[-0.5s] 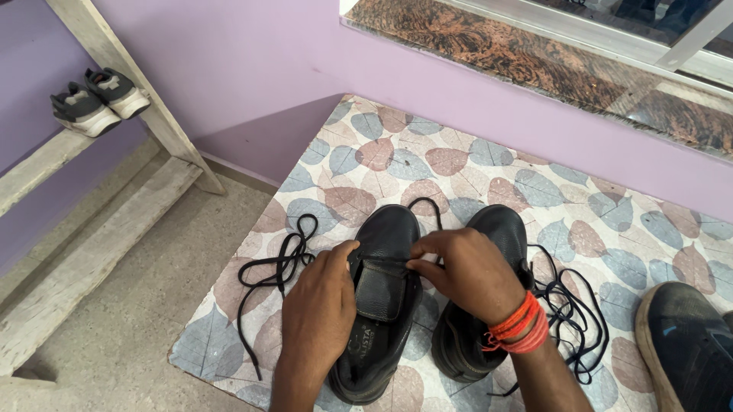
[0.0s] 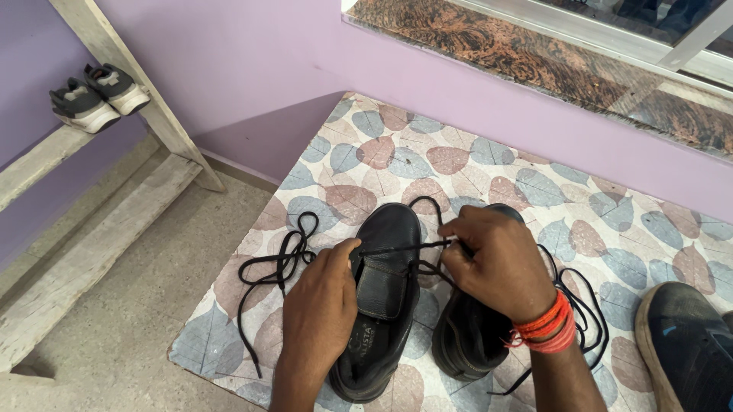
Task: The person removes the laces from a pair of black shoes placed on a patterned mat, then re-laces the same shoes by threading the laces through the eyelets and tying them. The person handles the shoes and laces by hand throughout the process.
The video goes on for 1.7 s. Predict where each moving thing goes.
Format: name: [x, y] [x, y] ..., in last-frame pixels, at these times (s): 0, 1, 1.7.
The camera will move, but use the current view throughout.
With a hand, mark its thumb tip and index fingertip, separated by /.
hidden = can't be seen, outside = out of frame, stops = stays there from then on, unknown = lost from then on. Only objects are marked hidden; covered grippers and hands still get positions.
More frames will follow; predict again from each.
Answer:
black shoelace: [403, 248] [403, 267] [452, 275]
right hand: [457, 250]/[446, 238] [416, 280]/[417, 274] [634, 199]/[613, 234]

